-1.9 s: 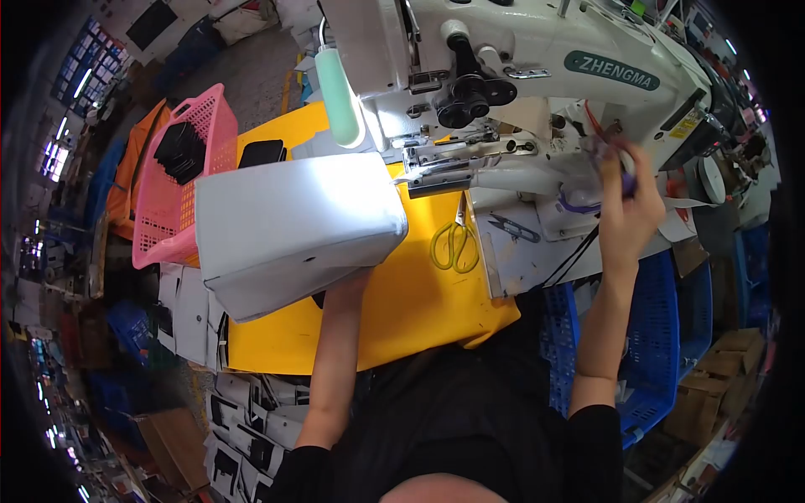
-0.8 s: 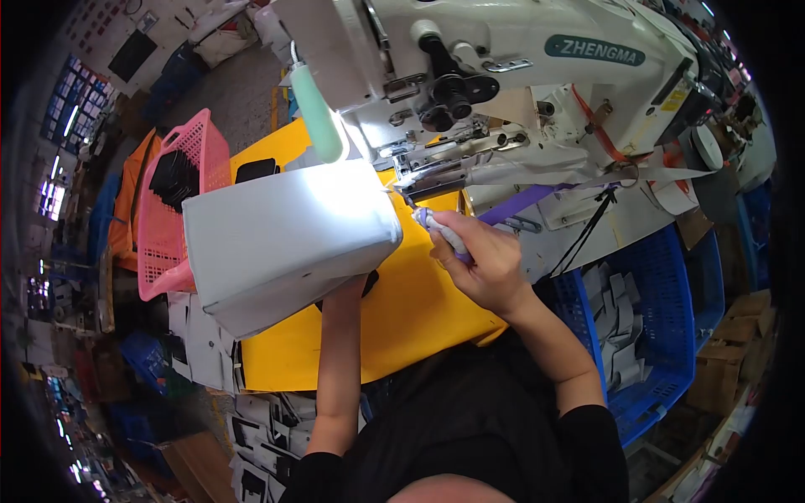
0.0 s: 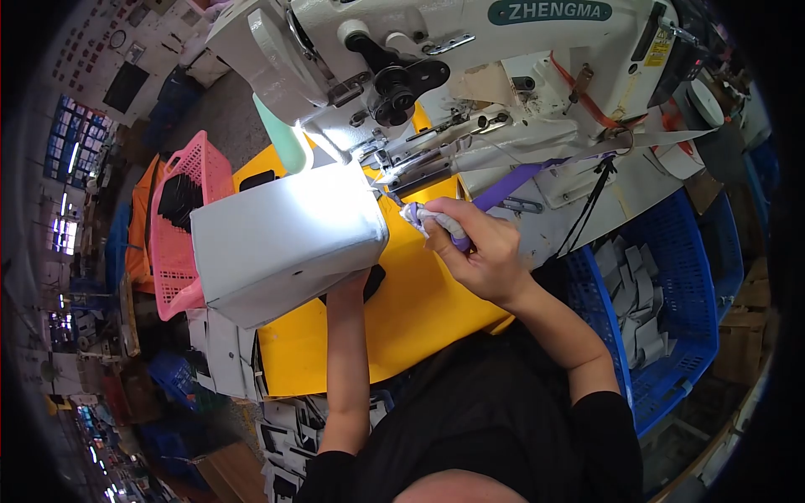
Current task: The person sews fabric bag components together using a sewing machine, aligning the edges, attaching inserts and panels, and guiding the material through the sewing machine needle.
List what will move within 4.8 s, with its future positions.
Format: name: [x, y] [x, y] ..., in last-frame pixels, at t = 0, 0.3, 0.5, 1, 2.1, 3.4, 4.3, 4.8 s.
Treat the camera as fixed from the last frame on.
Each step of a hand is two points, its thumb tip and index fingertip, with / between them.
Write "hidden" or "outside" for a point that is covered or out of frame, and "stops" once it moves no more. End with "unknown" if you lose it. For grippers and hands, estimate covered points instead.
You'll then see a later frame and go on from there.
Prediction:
grey fabric pouch: [287, 239] [286, 238] [285, 237] [296, 238] [303, 222] [306, 198] [296, 197] [285, 186]
purple-wrapped hot knife tool: [430, 221] [431, 219] [434, 233] [625, 134] [565, 108] stops
left hand: [308, 232]/[334, 200] [308, 232]/[334, 202] [309, 235]/[335, 204] [324, 226]/[345, 204] [313, 228]/[329, 196] [330, 195]/[346, 175] [355, 230]/[352, 216] [317, 217]/[329, 211]
right hand: [428, 228]/[431, 209] [429, 224]/[435, 204] [430, 239]/[435, 220] [621, 117]/[621, 104] [432, 206]/[420, 199] unknown

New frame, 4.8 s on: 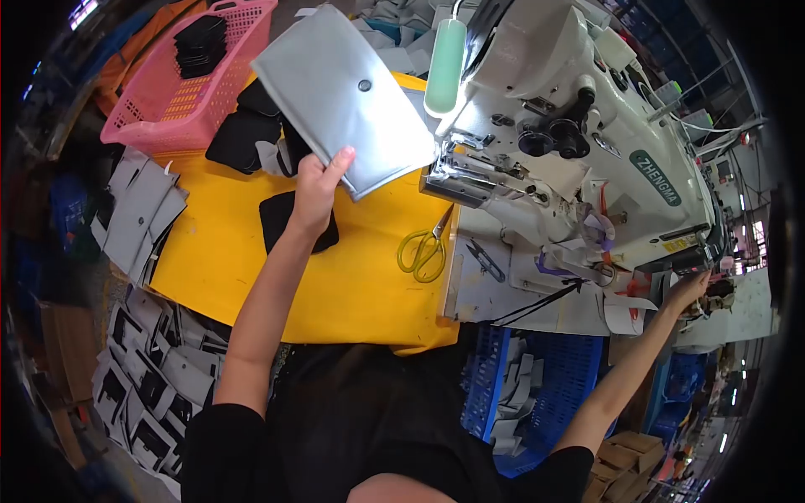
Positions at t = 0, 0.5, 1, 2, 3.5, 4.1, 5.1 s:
grey fabric pouch: [342, 103] [333, 117] [330, 132] [392, 86] hidden hidden hidden
left hand: [347, 152]/[357, 155] [341, 163]/[352, 161] [334, 169]/[344, 162] [365, 43]/[362, 56] [320, 264]/[318, 254] [478, 196]/[472, 194] [414, 160]/[412, 152]
right hand: [706, 265]/[702, 256] [693, 259]/[695, 244] [712, 260]/[706, 251] [506, 67]/[481, 62] [731, 254]/[734, 253] [715, 263]/[707, 243] [703, 292]/[706, 291]

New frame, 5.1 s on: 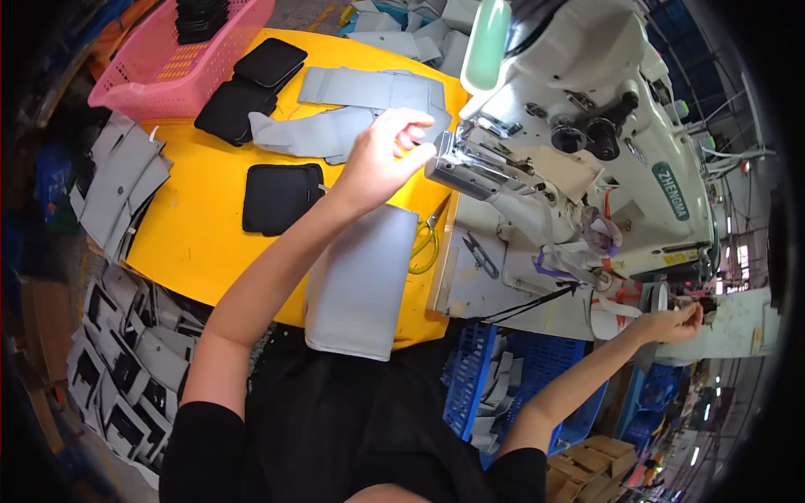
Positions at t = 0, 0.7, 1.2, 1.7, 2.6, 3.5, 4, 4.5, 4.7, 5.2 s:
grey fabric pouch: [360, 282] [360, 282] [360, 282] [360, 282] [360, 282] [360, 282] [360, 282] [368, 317] [371, 318] [346, 319]
black insert panel with grey fabric strip: [321, 133] [321, 133] [321, 133] [321, 133] [329, 136] [309, 182] [379, 161] [389, 168] [399, 177] [378, 241]
left hand: [425, 143]/[424, 134] [419, 152]/[427, 142] [441, 143]/[442, 137] [449, 147]/[449, 134] [303, 142]/[318, 128] [298, 125]/[316, 125] [325, 173]/[327, 170] [342, 301]/[346, 290] [338, 315]/[342, 303] [335, 276]/[338, 270]
right hand: [695, 306]/[698, 306] [564, 263]/[572, 251] [515, 194]/[531, 183] [527, 205]/[536, 207] [454, 287]/[458, 282] [359, 220]/[349, 204] [403, 219]/[401, 180] [434, 217]/[438, 183] [443, 253]/[446, 219] [402, 307]/[388, 283]

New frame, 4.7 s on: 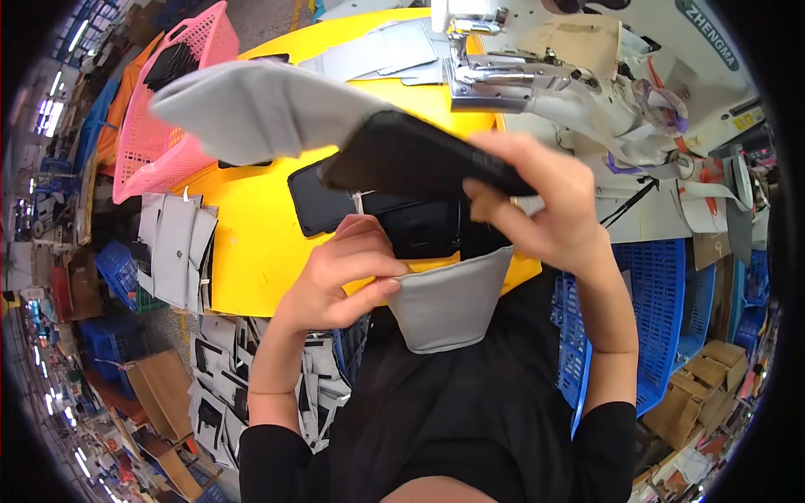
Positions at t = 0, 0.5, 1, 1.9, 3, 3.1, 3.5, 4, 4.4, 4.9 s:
grey fabric pouch: [444, 283] [420, 291] [428, 292] [443, 298] [431, 288] [425, 287] [402, 241] [391, 159] [378, 126] [384, 118]
black insert panel with grey fabric strip: [352, 132] [403, 203] [408, 203] [412, 234] [410, 180] [411, 170] [430, 101] hidden hidden hidden
left hand: [401, 294]/[401, 280] [387, 253]/[387, 246] [387, 256]/[381, 248] [408, 305]/[423, 306] [420, 246]/[416, 239] [422, 236]/[418, 230] [409, 144]/[403, 141] [443, 61]/[443, 62] [434, 23]/[450, 25] [282, 63]/[274, 59]
right hand: [484, 190]/[465, 149] [472, 261]/[446, 241] [478, 261]/[486, 248] [477, 311]/[488, 301] [480, 247]/[493, 237] [482, 241]/[497, 231] [463, 190]/[486, 203] [476, 109]/[492, 134] [470, 96]/[481, 124] [471, 113]/[477, 133]

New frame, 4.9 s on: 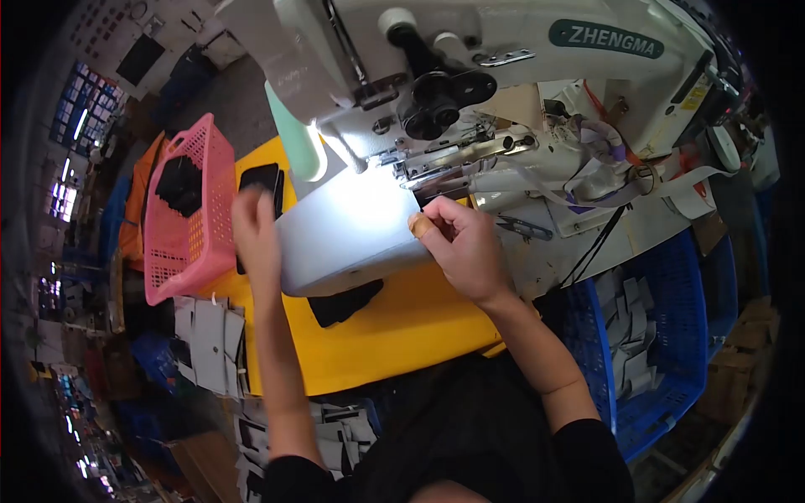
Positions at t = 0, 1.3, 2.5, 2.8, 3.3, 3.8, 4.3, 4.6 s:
grey fabric pouch: [352, 234] [303, 223] [280, 189] [276, 209] [282, 225] [286, 218] [289, 214] [305, 216]
left hand: [266, 197]/[259, 191] [203, 219]/[200, 242] [394, 235]/[403, 219] [363, 232]/[369, 207] [385, 236]/[396, 210] [398, 247]/[411, 217] [405, 225]/[407, 202] [375, 318]/[369, 312]
right hand: [413, 221]/[424, 234] [391, 224]/[389, 221] [383, 234]/[392, 236] [393, 243]/[407, 241] [408, 199]/[416, 207] [382, 229]/[396, 227] [389, 235]/[397, 239] [409, 234]/[420, 253]

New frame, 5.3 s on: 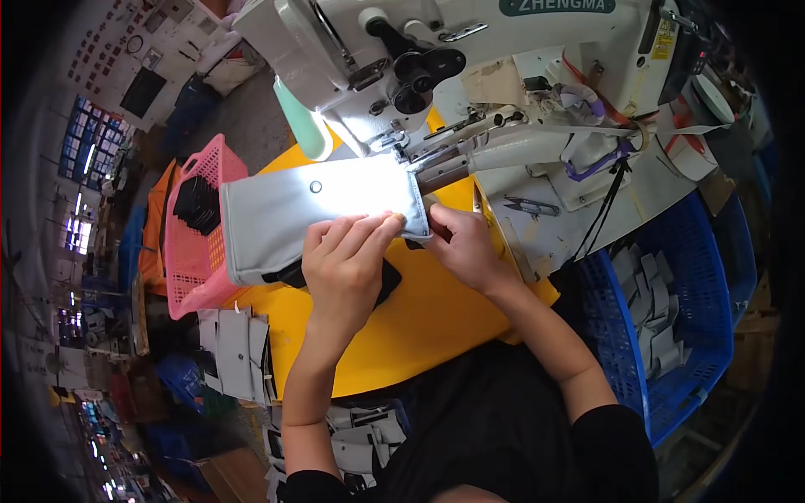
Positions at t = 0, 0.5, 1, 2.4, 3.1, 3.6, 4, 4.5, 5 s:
grey fabric pouch: [317, 211] [296, 197] [325, 197] [317, 194] [314, 180] [317, 182] [310, 181] [313, 193] [302, 188]
black insert panel with grey fabric strip: [289, 273] [283, 250] [346, 244] [380, 248] [351, 235] [356, 235] [361, 235] [367, 252] [375, 240]
left hand: [383, 235]/[396, 216] [378, 194]/[382, 181] [278, 229]/[292, 259] [307, 203]/[331, 202] [360, 218]/[360, 207] [357, 213]/[362, 219] [378, 180]/[381, 179] [398, 200]/[399, 206] [401, 186]/[397, 196]
right hand: [418, 227]/[439, 231] [419, 199]/[435, 203] [423, 227]/[434, 210] [396, 287]/[408, 272] [426, 215]/[440, 206] [417, 192]/[426, 188] [432, 211]/[430, 211] [416, 233]/[415, 223] [409, 225]/[413, 218]

